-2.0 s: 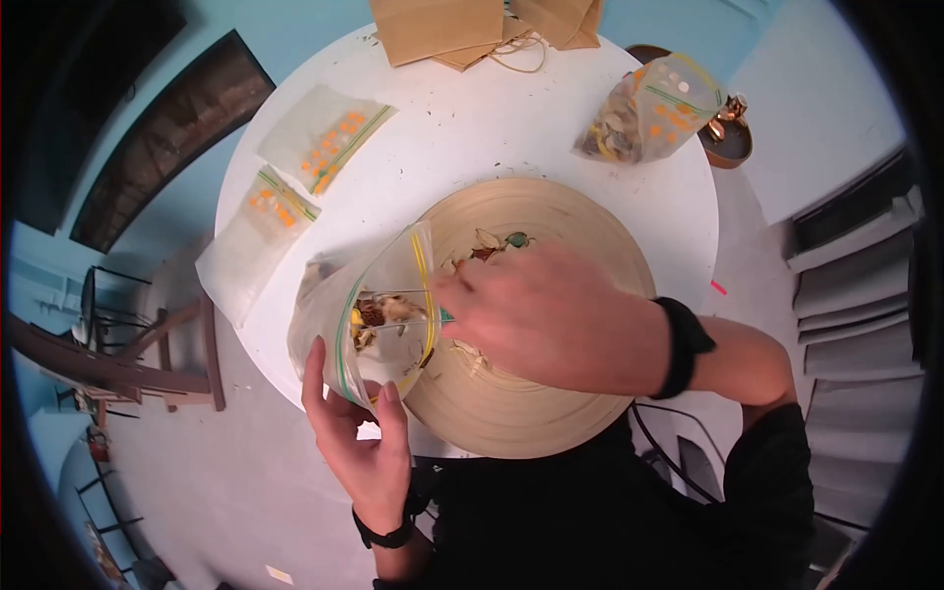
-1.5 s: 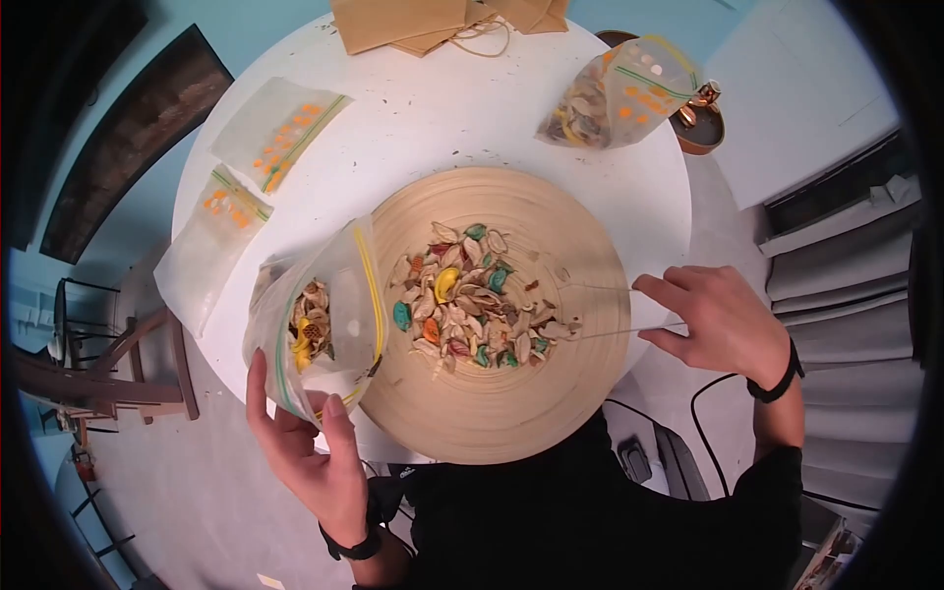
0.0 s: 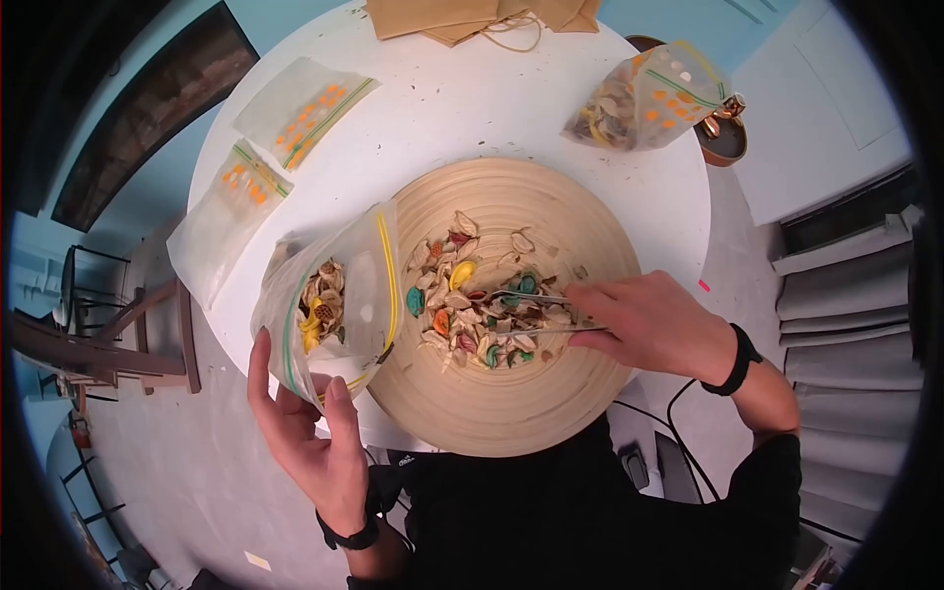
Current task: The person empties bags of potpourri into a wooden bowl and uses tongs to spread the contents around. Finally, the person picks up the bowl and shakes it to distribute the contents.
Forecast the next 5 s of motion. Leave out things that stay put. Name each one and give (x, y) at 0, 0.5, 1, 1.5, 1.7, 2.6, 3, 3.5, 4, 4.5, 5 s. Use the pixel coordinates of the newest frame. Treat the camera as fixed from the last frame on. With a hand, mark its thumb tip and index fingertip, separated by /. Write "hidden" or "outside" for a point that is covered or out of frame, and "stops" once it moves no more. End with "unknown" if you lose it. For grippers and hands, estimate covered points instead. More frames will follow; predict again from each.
metal tongs: (558, 314) (566, 314) (576, 288) (405, 312) (585, 306) (562, 309) (545, 307) (594, 268) (587, 250) (577, 262) (539, 281)
open zip bag of potpourri: (327, 305) (329, 306) (327, 304) (319, 308) (314, 299) (317, 298) (317, 299) (319, 302) (315, 303) stops
left hand: (335, 381)/(262, 335) (338, 380)/(264, 334) (338, 377)/(266, 331) (340, 383)/(265, 335) (306, 371)/(243, 324) (308, 374)/(240, 330) (306, 379)/(241, 335) (308, 378)/(244, 334) (303, 378)/(239, 335) (290, 381)/(231, 337) (308, 381)/(245, 333)
right hand: (576, 342)/(573, 297) (590, 341)/(594, 307) (602, 314)/(607, 280) (480, 328)/(479, 289) (613, 339)/(610, 287) (599, 342)/(582, 298) (586, 340)/(566, 297) (645, 267)/(614, 244) (617, 297)/(613, 248) (575, 306)/(607, 266) (552, 327)/(576, 277)

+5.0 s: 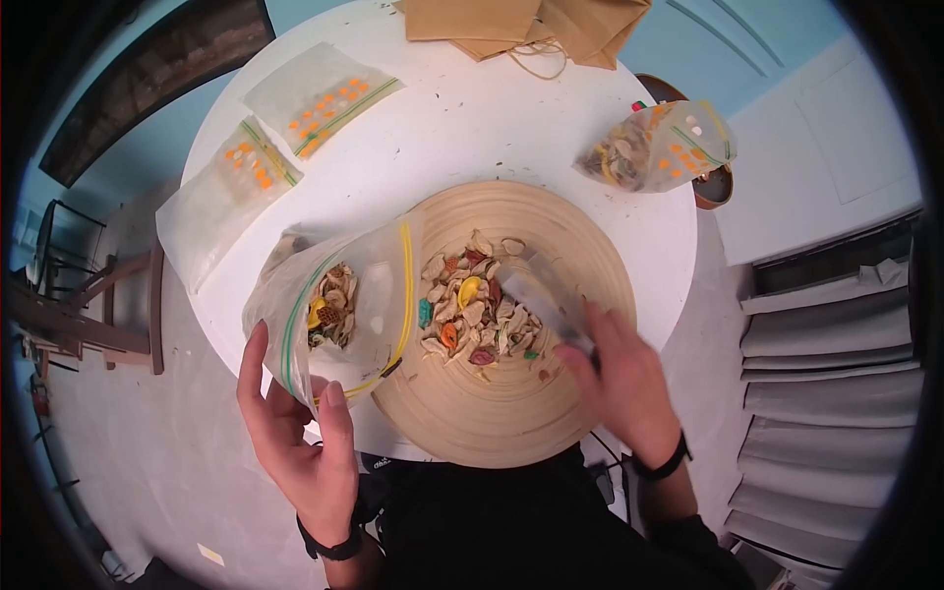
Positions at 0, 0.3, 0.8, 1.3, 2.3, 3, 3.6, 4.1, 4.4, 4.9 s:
metal tongs: (549, 305) (547, 269) (550, 331) (530, 354) (542, 354) (479, 339) (553, 323) (554, 364) (553, 314) (566, 305)
open zip bag of potpourri: (333, 307) (326, 313) (333, 314) (346, 309) (363, 303) (344, 305) (352, 299) (350, 302) (354, 302) (358, 297)
left hand: (323, 386)/(255, 329) (315, 387)/(244, 335) (327, 391)/(254, 337) (338, 389)/(266, 335) (377, 388)/(308, 327) (367, 385)/(293, 321) (339, 382)/(251, 331) (337, 384)/(258, 330) (343, 383)/(262, 328) (346, 379)/(267, 324)
right hand: (559, 349)/(582, 305) (568, 307)/(583, 279) (566, 373)/(585, 341) (543, 391)/(558, 347) (569, 385)/(576, 353) (529, 382)/(533, 324) (600, 349)/(588, 306) (598, 373)/(575, 333) (587, 337)/(574, 290) (588, 332)/(584, 287)

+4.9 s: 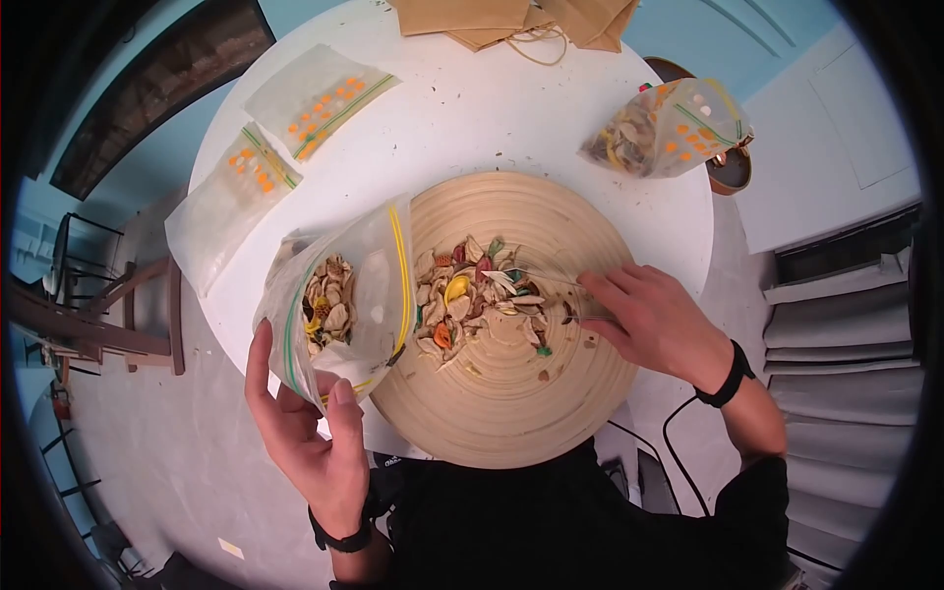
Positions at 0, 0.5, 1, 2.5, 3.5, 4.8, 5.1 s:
metal tongs: (568, 299) (572, 301) (566, 281) (427, 303) (603, 332) (578, 333) (617, 336)
open zip bag of potpourri: (336, 299) (338, 302) (343, 303) (329, 306) (325, 361) (345, 322) (222, 244)
left hand: (332, 379)/(258, 327) (342, 381)/(265, 331) (343, 384)/(268, 334) (353, 380)/(281, 322) outside (305, 406)/(319, 367) (128, 276)/(126, 258)
right hand: (592, 328)/(587, 281) (600, 333)/(597, 288) (597, 320)/(591, 270) (508, 320)/(486, 274) (628, 366)/(631, 313) (594, 353)/(593, 323) (643, 360)/(648, 332)

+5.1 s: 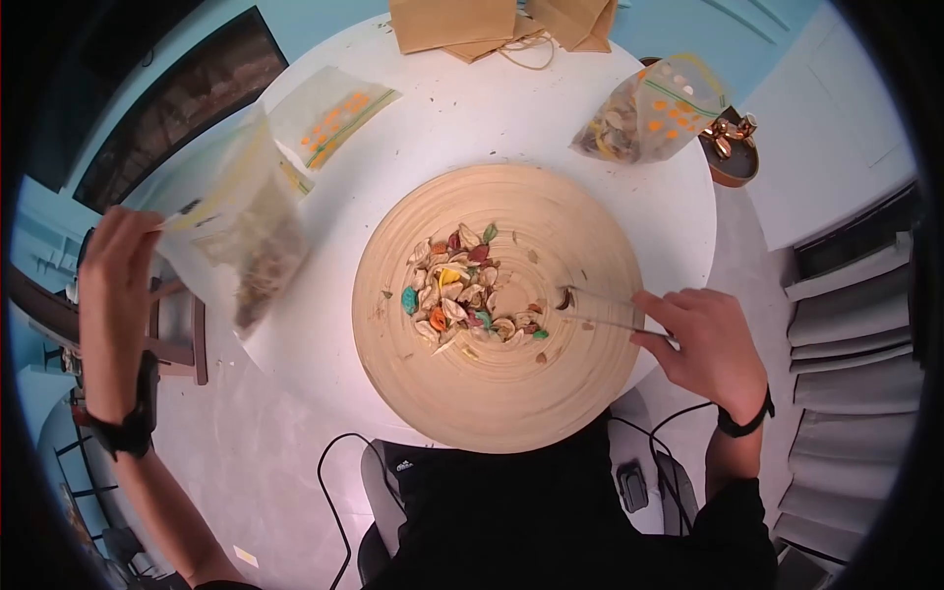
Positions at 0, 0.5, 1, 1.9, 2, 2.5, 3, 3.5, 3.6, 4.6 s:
metal tongs: (612, 313) (569, 334) (586, 322) (544, 299) (559, 255) (506, 285) (509, 316) (526, 307) (538, 292) (535, 250)
open zip bag of potpourri: (236, 224) (335, 289) (340, 298) (327, 304) (327, 303) (314, 310) stops
left hand: (153, 252)/(153, 235) (339, 403)/(355, 365) (341, 388)/(279, 362) (338, 375)/(273, 340) (332, 376)/(269, 340) (313, 379)/(256, 345) (326, 374)/(260, 331) (333, 376)/(272, 331) (338, 374)/(277, 329) (329, 379)/(271, 333)
right hand: (641, 336)/(643, 306) (607, 357)/(605, 326) (632, 332)/(608, 299) (592, 313)/(569, 267) (600, 290)/(583, 238) (543, 297)/(534, 271) (543, 338)/(532, 296) (561, 331)/(552, 296) (571, 318)/(564, 282) (566, 269)/(565, 240)

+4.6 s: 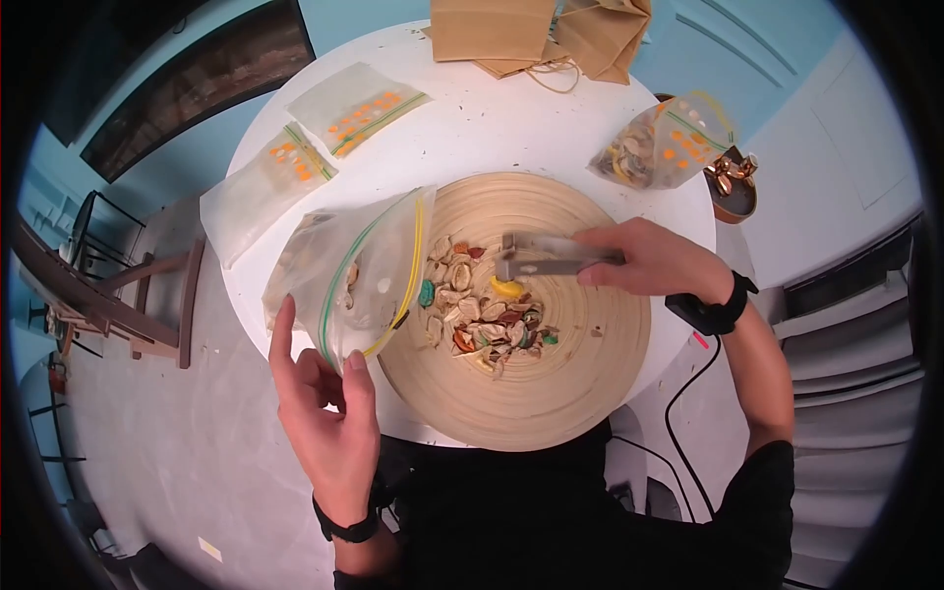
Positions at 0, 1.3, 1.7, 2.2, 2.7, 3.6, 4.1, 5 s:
metal tongs: (555, 255) (560, 318) (574, 302) (612, 303) (586, 289) (601, 291) (450, 267) (554, 288)
right hand: (584, 275)/(582, 250) (587, 338)/(580, 304) (601, 322)/(595, 289) (633, 329)/(624, 287) (615, 317)/(609, 269) (627, 311)/(626, 287) (501, 286)/(489, 246) (590, 306)/(585, 271)

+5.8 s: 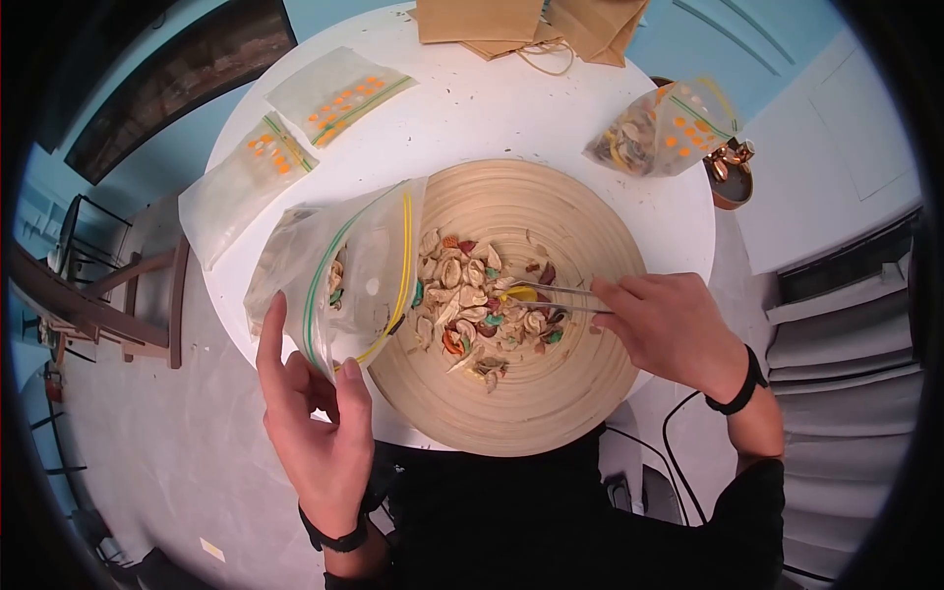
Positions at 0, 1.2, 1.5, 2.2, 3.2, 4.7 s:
metal tongs: (565, 298) (529, 324) (523, 332) (428, 261) (523, 356) (539, 271)
right hand: (602, 322)/(600, 292) (561, 350)/(561, 323) (564, 355)/(561, 323) (510, 281)/(509, 248) (569, 375)/(551, 328) (600, 277)/(572, 244)

